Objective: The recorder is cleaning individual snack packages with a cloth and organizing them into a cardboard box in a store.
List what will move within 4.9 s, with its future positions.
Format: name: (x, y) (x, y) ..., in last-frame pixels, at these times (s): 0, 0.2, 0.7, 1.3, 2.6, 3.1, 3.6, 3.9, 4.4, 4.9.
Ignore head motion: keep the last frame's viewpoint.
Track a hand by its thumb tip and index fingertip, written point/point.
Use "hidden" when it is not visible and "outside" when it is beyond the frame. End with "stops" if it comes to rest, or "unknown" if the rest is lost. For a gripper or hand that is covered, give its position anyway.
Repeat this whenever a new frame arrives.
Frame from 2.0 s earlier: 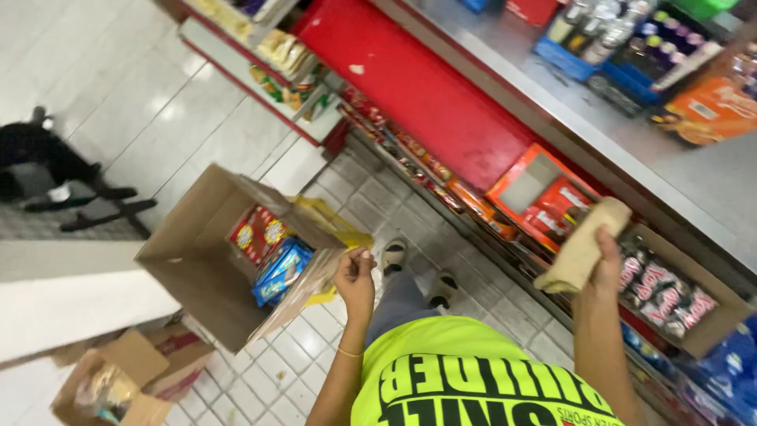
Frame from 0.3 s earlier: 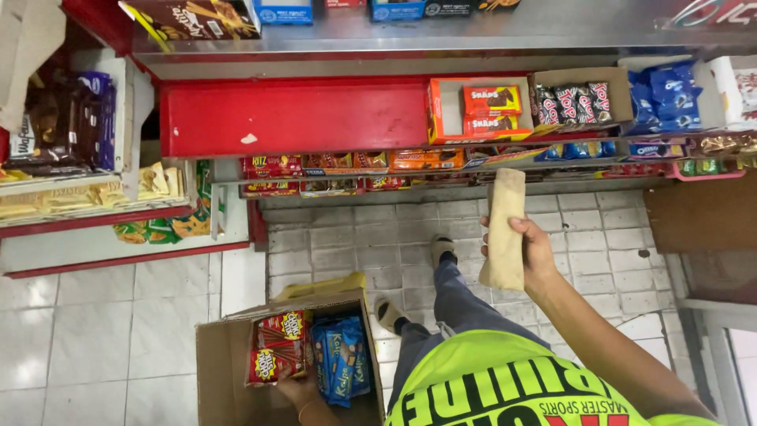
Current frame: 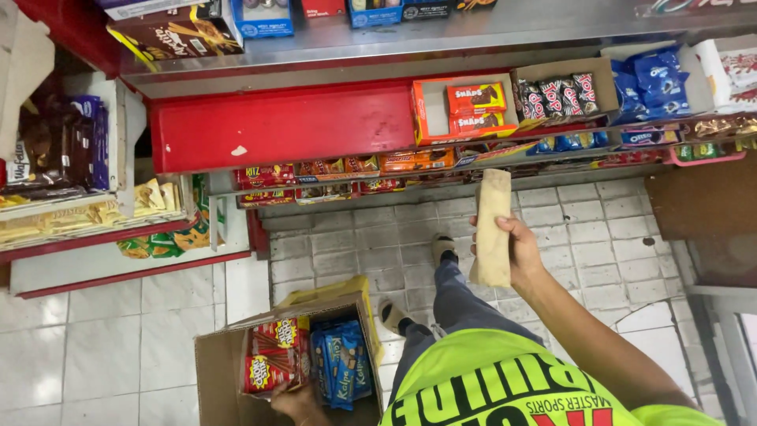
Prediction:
beige cleaning cloth: (492, 228) (491, 232) (489, 221) (525, 186) (510, 119) (497, 93) (555, 84) (528, 93) (391, 99) (433, 69)
Choki Stix display box: (276, 355) (280, 364) (273, 378) (379, 167) (386, 123) (386, 108) (381, 120) stops
red Choki Stix packet: hidden hidden hidden hidden hidden hidden hidden (387, 140) (382, 97) (378, 132)
left hand: (294, 381)/(282, 382) (318, 388)/(305, 390) outside/(243, 420) (381, 200)/(373, 198) (371, 153)/(348, 153) (383, 128)/(364, 103) (383, 149)/(376, 121) (386, 141)/(382, 129) (350, 74)/(396, 73) (370, 112)/(376, 119)
right hand: (500, 223)/(485, 209) (501, 225)/(488, 208) (498, 216)/(491, 201) (534, 176)/(528, 160) (519, 111)/(510, 104) (517, 75)/(488, 82) (583, 65)/(554, 59) (540, 76)/(536, 68) (392, 120)/(387, 89) (421, 74)/(428, 51)

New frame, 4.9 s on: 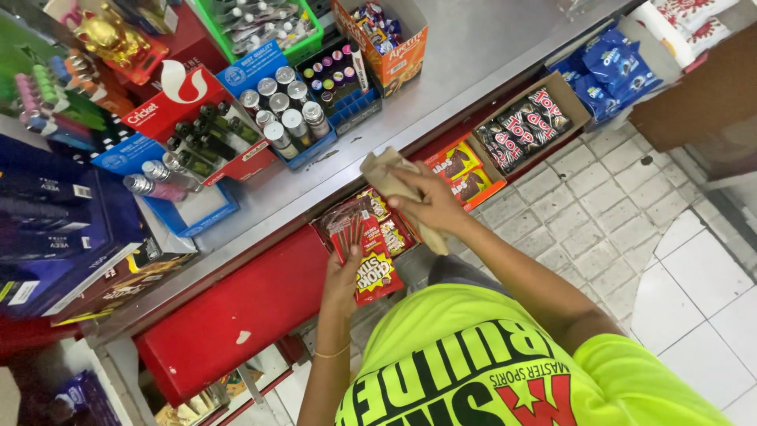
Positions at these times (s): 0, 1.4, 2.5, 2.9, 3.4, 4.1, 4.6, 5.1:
beige cleaning cloth: (400, 195) (392, 200) (430, 202) (365, 232) (377, 239) (422, 212) (434, 205) (406, 221)
red Choki Stix packet: (364, 254) (298, 278) (304, 286) stops
red Choki Stix packet: hidden (369, 248) (369, 248) (354, 250) (355, 261) (289, 311) (287, 300) (287, 300)
red Choki Stix packet: hidden hidden hidden hidden hidden (376, 247) (376, 247) (365, 232)
left hand: (349, 250)/(356, 246) (318, 267)/(280, 271) (334, 228)/(339, 230) (325, 255)/(329, 249) (317, 266)/(312, 257) (291, 259)/(276, 258) (357, 234)/(328, 221) (331, 223)/(344, 225)
right hand: (389, 208)/(386, 177) (382, 207)/(369, 180) (423, 198)/(408, 172) (382, 249)/(357, 234) (373, 249)/(351, 235) (414, 220)/(399, 198) (424, 206)/(416, 184) (400, 228)/(386, 207)

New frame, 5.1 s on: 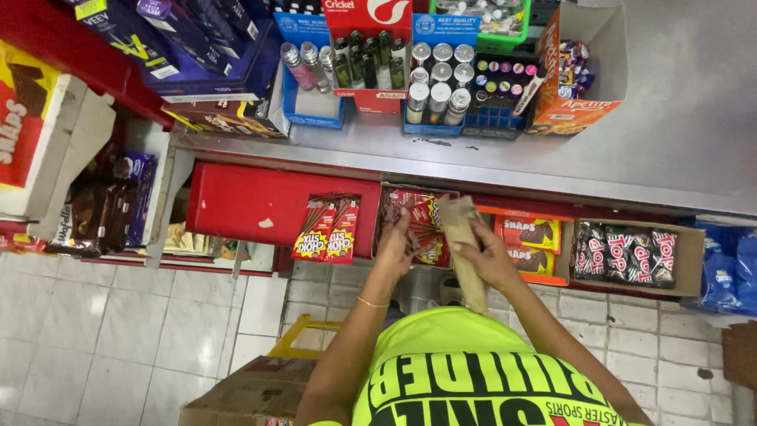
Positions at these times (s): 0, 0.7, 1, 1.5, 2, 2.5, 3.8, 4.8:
beige cleaning cloth: (462, 251) (449, 230) (400, 246) (430, 269) (516, 239) (532, 247) (441, 241) (505, 228)
red Choki Stix packet: (420, 231) (415, 241) (384, 255) (293, 209) (302, 220) (302, 220) (302, 220) hidden
red Choki Stix packet: hidden hidden hidden hidden (420, 211) (420, 211) (400, 222) (297, 221)
left hand: (402, 204)/(409, 212) (395, 256)/(388, 245) (366, 248)/(387, 237) (313, 209)/(288, 199) (413, 228)/(392, 202) (408, 209)/(394, 207) (383, 241)/(369, 227) (402, 240)/(401, 221)
right hand: (453, 252)/(456, 226) (446, 216)/(431, 206) (387, 250)/(385, 222) (419, 277)/(412, 252) (511, 228)/(520, 204) (535, 235)/(541, 215) (434, 208)/(420, 189) (525, 223)/(492, 191)

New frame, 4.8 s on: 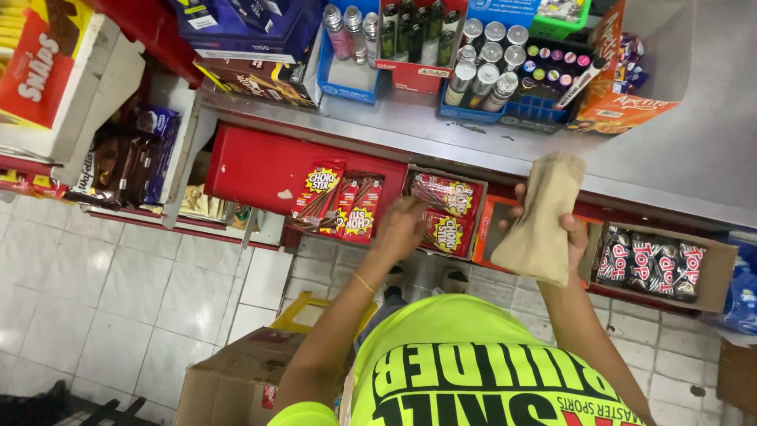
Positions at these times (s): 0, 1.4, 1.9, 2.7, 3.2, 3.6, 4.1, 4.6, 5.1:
beige cleaning cloth: (542, 220) (429, 251) (483, 239) (524, 236) (556, 228) (493, 210) (432, 238) (439, 224) (500, 227)
red Choki Stix packet: (440, 231) (383, 200) (456, 185) (383, 204) (375, 204) stops
red Choki Stix packet: hidden hidden hidden (440, 192) (443, 191) (454, 186) (352, 191) (368, 187) (287, 190)
left hand: (424, 222)/(426, 202) (359, 192)/(363, 188) (449, 186)/(419, 163) (391, 195)/(382, 179) (430, 230)/(438, 208) (441, 187)/(447, 174) (326, 187)/(343, 177) (371, 180)/(357, 172) (290, 183)/(271, 168)
right hand: (565, 217)/(531, 181) (445, 275)/(422, 253) (476, 194)/(471, 186) (519, 233)/(514, 197) (570, 222)/(549, 189) (484, 224)/(491, 187) (450, 261)/(422, 242) (431, 228)/(414, 199) (492, 233)/(492, 197)

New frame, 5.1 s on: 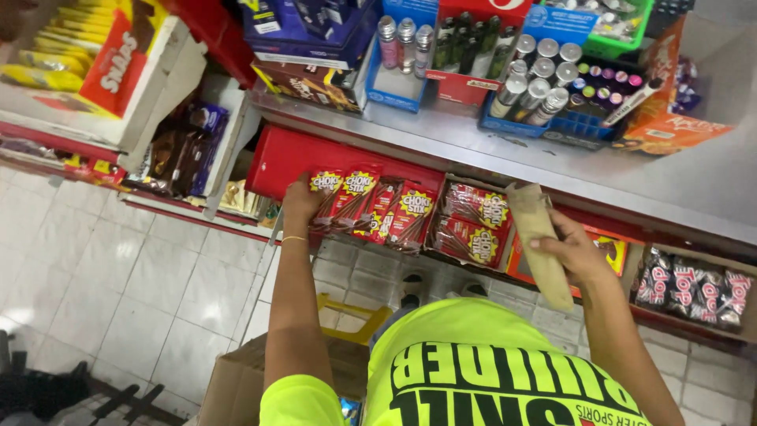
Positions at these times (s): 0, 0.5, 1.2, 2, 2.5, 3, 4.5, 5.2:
beige cleaning cloth: (538, 244) (562, 257) (581, 254) (487, 227) (532, 223) (455, 207) (579, 245) (494, 211)
red Choki Stix packet: (477, 205) (477, 205) (488, 208) (494, 182) (498, 191) (429, 198) (340, 189) (340, 189)
red Choki Stix packet: hidden hidden hidden hidden hidden hidden (473, 243) (467, 193)
left hand: (326, 187)/(309, 172) (468, 217)/(459, 196) (473, 202)/(464, 192) (457, 216)/(460, 201) (464, 217)/(454, 192) (417, 202)/(448, 200) (464, 242)/(471, 223) (445, 189)/(472, 184)
right hand: (530, 249)/(531, 213) (557, 253)/(569, 221) (580, 248)/(589, 219) (492, 254)/(483, 224) (534, 210)/(535, 178) (457, 232)/(444, 202) (575, 247)/(585, 216) (495, 235)/(480, 203)

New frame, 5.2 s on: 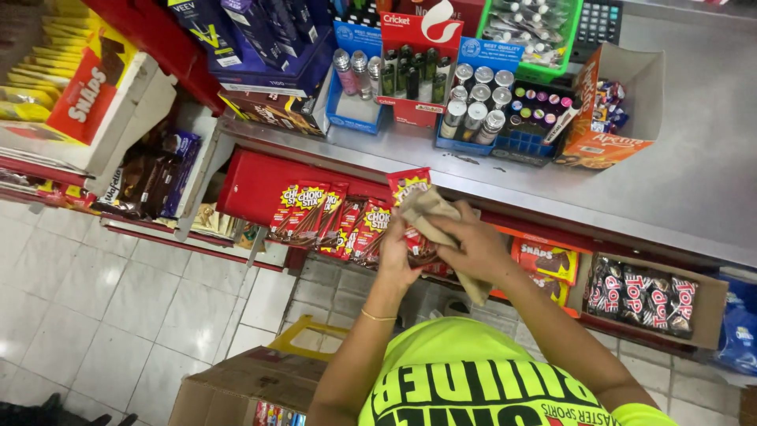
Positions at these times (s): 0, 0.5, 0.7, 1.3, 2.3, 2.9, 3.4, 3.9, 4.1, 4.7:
beige cleaning cloth: (438, 227) (448, 263) (418, 250) (448, 259) (511, 268) (538, 270) (536, 256) (510, 268) (535, 293) (555, 297)
red Choki Stix packet: (413, 211) (372, 200) (396, 195) (395, 208) (340, 223) stops
red Choki Stix packet: (437, 218) (437, 218) (437, 218) hidden (433, 223) (437, 217) (467, 244) (468, 232) (469, 239) (505, 237)
left hand: (392, 208)/(419, 202) (351, 199)/(348, 201) (377, 202)/(372, 197) (390, 208)/(374, 192) (439, 238)/(417, 223) (439, 221)/(426, 225) (458, 241)/(454, 236) (454, 224)/(479, 218) (460, 229)/(468, 225) (504, 223)/(480, 207)
right hand: (439, 250)/(425, 220) (449, 287)/(435, 257) (429, 279)/(411, 253) (439, 263)/(432, 235) (499, 274)/(508, 245) (527, 273)/(535, 246) (528, 266)/(525, 237) (534, 302)/(509, 277) (567, 320)/(535, 300) (538, 291)/(528, 272)

